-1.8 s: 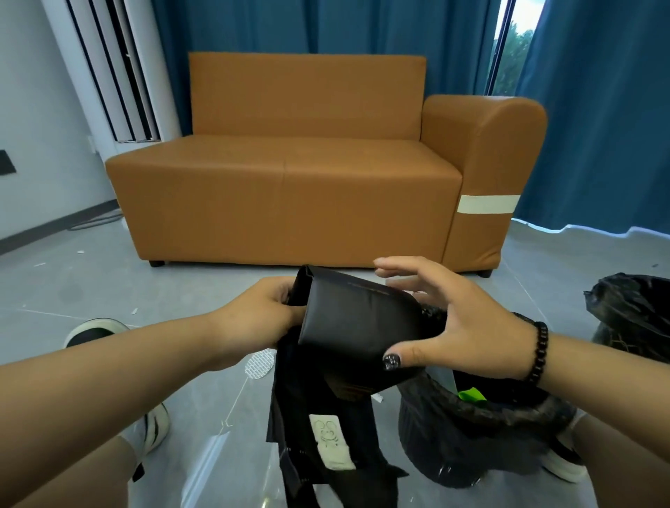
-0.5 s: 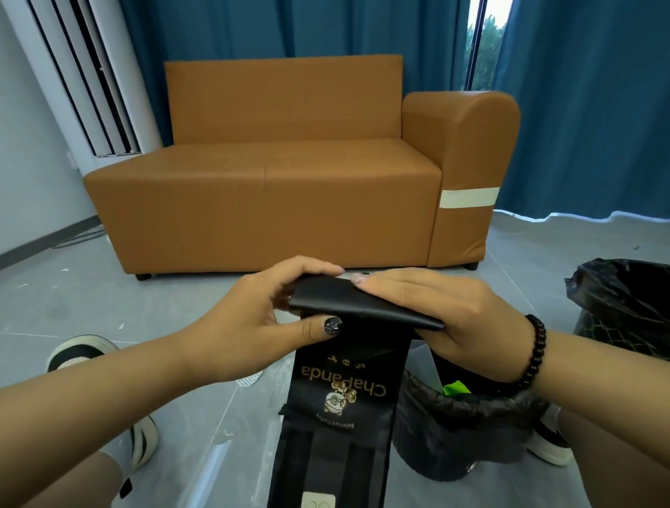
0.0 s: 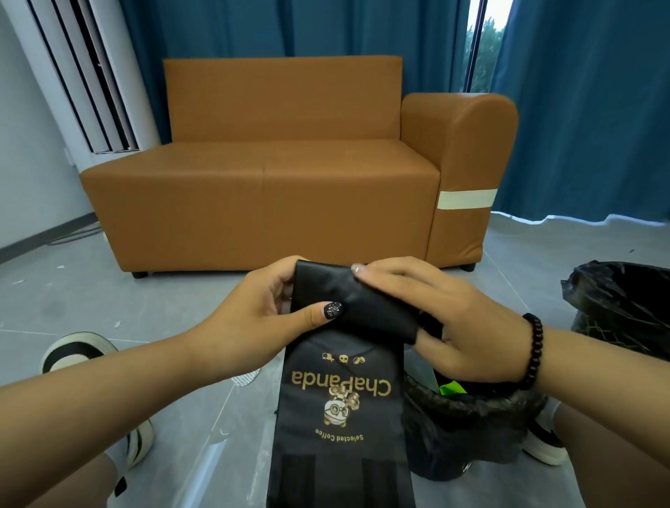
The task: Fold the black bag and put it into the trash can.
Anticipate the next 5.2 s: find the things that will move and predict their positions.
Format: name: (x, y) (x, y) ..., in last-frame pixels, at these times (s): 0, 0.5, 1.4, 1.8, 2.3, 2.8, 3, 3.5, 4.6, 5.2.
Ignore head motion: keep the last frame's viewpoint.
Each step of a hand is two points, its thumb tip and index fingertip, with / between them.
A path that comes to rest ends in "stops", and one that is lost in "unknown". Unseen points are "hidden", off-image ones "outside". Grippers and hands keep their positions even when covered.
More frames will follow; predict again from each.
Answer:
black coffee bag: (341, 377) (344, 385) (335, 370) (348, 365) (354, 361) (339, 355) (335, 352) (340, 339) (354, 308) (373, 321)
left hand: (335, 312)/(332, 295) (329, 310)/(321, 303) (327, 322)/(330, 294) (314, 289)/(344, 333) (318, 338)/(339, 284) (316, 337)/(318, 300) (325, 321)/(329, 300) (323, 294)/(358, 313) (338, 326)/(351, 305) (361, 313)/(359, 305)
right hand: (398, 315)/(356, 263) (391, 301)/(372, 265) (374, 325)/(364, 268) (379, 321)/(367, 274) (378, 326)/(371, 317) (376, 329)/(370, 274) (377, 326)/(369, 284) (379, 315)/(371, 289) (374, 325)/(375, 290) (390, 346)/(384, 292)

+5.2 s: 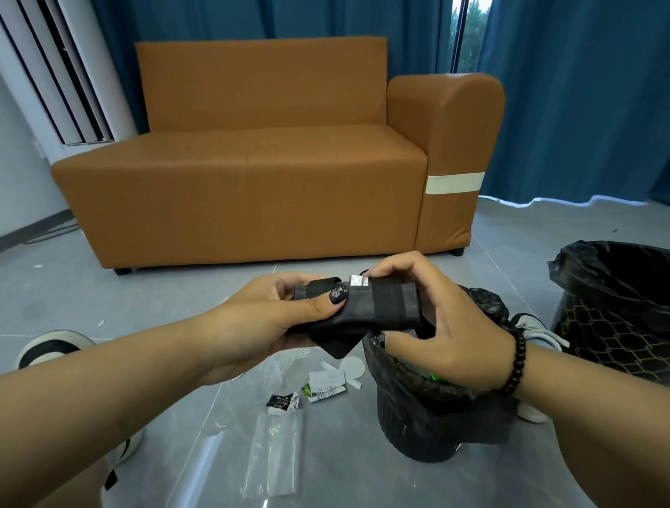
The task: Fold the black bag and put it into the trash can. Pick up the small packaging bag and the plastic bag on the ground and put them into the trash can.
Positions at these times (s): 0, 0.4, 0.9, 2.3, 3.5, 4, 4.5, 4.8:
black coffee bag: (358, 309) (408, 280) (473, 295) hidden hidden hidden hidden hidden
flat translucent plastic bag: (273, 452) (273, 452) (273, 452) (273, 452) (277, 458) (290, 444) (309, 362) (331, 295)
left hand: (345, 302)/(344, 293) (392, 283)/(389, 260) (386, 318)/(358, 297) (394, 331)/(378, 320) (265, 410)/(260, 408) (260, 411)/(257, 406) (288, 317)/(278, 284) (302, 273)/(306, 271)
right hand: (376, 334)/(369, 278) (430, 271)/(420, 254) (467, 305)/(465, 284) (444, 381)/(427, 350) (287, 436)/(303, 424) (295, 440)/(305, 437) (317, 351)/(318, 348) (345, 280)/(342, 274)

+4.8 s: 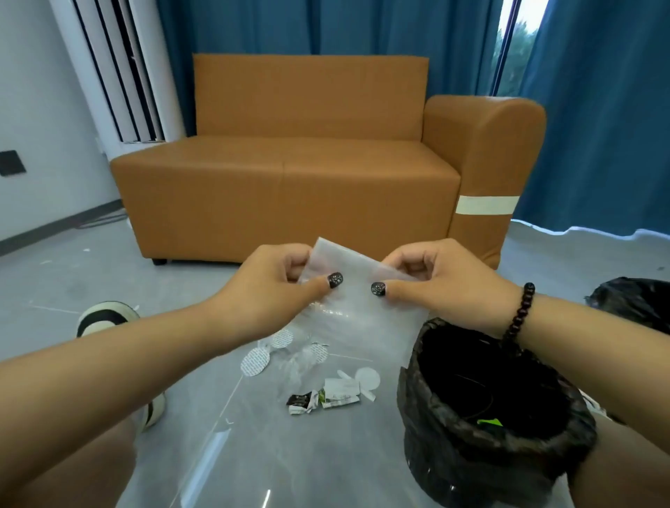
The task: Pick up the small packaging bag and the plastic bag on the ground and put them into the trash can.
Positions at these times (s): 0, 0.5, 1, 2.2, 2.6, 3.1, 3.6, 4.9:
flat translucent plastic bag: (358, 304) (377, 286) (360, 294) (380, 316) (398, 321) (417, 315) (444, 304) hidden
left hand: (336, 280)/(338, 278) (326, 244)/(342, 233) (331, 271)/(333, 267) (361, 311)/(335, 299) (378, 304)/(361, 301) (402, 319)/(387, 303) (434, 304)/(424, 307) (350, 387)/(356, 386)
right hand: (375, 290)/(372, 284) (403, 256)/(384, 237) (391, 268)/(372, 262) (399, 282)/(385, 250) (414, 296)/(400, 290) (439, 313)/(432, 284) (471, 312)/(465, 290) (449, 386)/(458, 378)

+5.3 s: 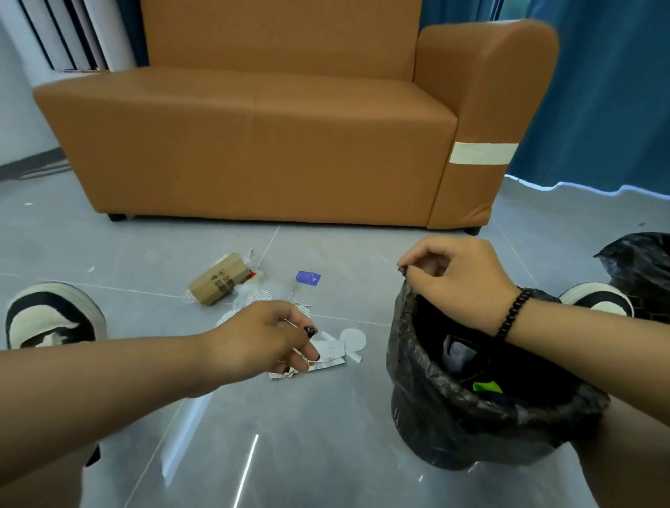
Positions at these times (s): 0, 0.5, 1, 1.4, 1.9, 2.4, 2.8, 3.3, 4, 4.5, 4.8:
white and green packet: (327, 352) (327, 352) (307, 353) (298, 331) (360, 272) (435, 319) (446, 314) (422, 301) (436, 326) (428, 331) (428, 343)
left hand: (303, 333)/(313, 335) (243, 340)/(252, 340) (239, 352)/(249, 353) (235, 367)/(246, 369) (320, 239)/(351, 301) (393, 330)/(422, 332) (393, 303)/(405, 326) (386, 321)/(387, 320) (351, 349)/(359, 347) (345, 352)/(357, 350) (338, 352)/(350, 351)
right hand: (409, 268)/(400, 269) (307, 335)/(305, 335) (320, 366)/(313, 343) (314, 338)/(307, 329) (358, 277)/(381, 287) (444, 350)/(411, 250) (453, 309)/(440, 302) (438, 304)/(420, 283) (446, 315)/(429, 316) (429, 305)/(425, 311) (430, 323)/(427, 319)

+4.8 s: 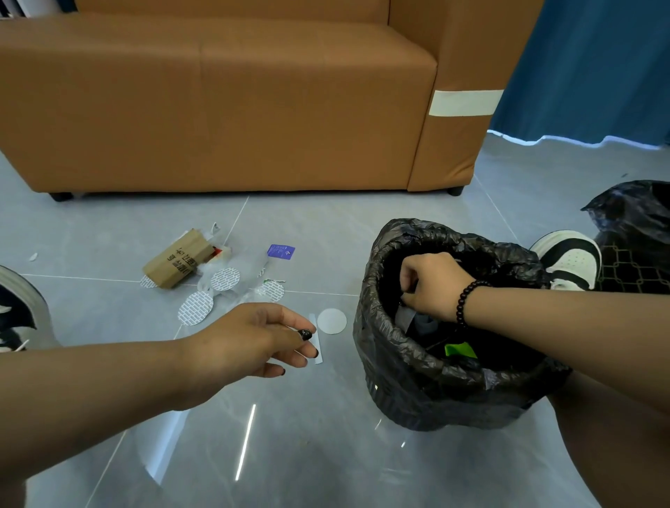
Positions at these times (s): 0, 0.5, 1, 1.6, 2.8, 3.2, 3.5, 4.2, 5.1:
small black and white wrapper: (255, 350) (255, 350) (255, 350) (255, 350) (281, 331) (286, 254) (378, 245) (422, 183) (422, 137)
crumpled clear plastic film: (205, 312) (205, 312) (205, 312) (205, 312) (241, 263) (192, 181) (164, 127) (307, 188) (380, 191)
left hand: (300, 336)/(315, 333) (292, 335)/(310, 331) (247, 343)/(265, 341) (190, 387)/(208, 383) (256, 274)/(237, 276) (225, 210)/(213, 225) (223, 181)/(213, 187) (313, 237)/(295, 188) (372, 228)/(347, 191)
right hand: (407, 294)/(404, 290) (414, 263)/(395, 273) (330, 244)/(308, 256) (251, 325)/(250, 318) (264, 340)/(280, 331) (263, 276)/(288, 267) (357, 252)/(386, 270) (382, 132)/(365, 168) (362, 132)/(385, 134)

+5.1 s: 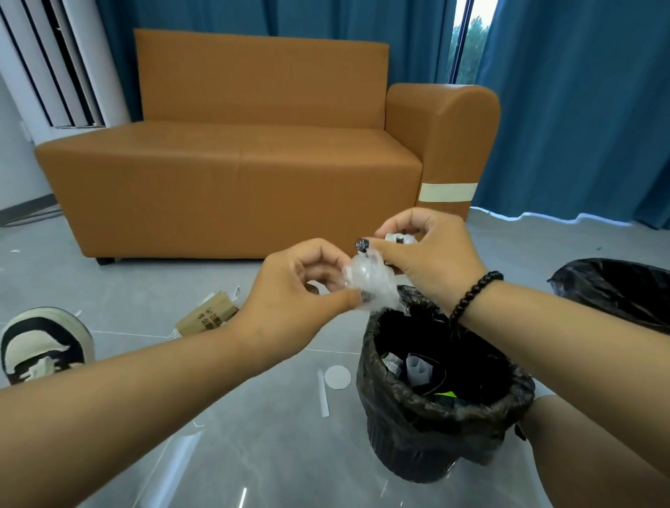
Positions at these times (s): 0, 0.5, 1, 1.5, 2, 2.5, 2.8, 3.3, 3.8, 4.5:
small black and white wrapper: (400, 241) (361, 301) (403, 336) (431, 360) stops
crumpled clear plastic film: (372, 280) (334, 267) (408, 316) (403, 363) stops
white round seal and paper strip: (334, 380) (334, 380) (334, 380) (334, 380) (334, 380) (334, 380) (330, 378) (308, 377) (286, 348) (294, 356)
round patterned seal: (218, 363) (218, 363) (218, 363) (218, 363) (218, 363) (218, 363) (218, 363) (218, 363) (228, 359) (231, 374)
left hand: (368, 299)/(354, 279) (322, 275)/(320, 271) (331, 339)/(354, 318) (327, 348)/(351, 337) (247, 364)/(264, 353) (201, 399)/(217, 390) (203, 400)/(223, 398) (214, 383)/(214, 361) (226, 369)/(227, 341) (240, 367)/(234, 352)
right hand: (362, 243)/(376, 243) (336, 264)/(336, 281) (408, 312)/(421, 316) (399, 308)/(392, 316) (306, 356)/(299, 356) (316, 381)/(349, 366) (312, 383)/(341, 366) (296, 382)/(306, 377) (279, 347)/(294, 339) (288, 351)/(293, 355)

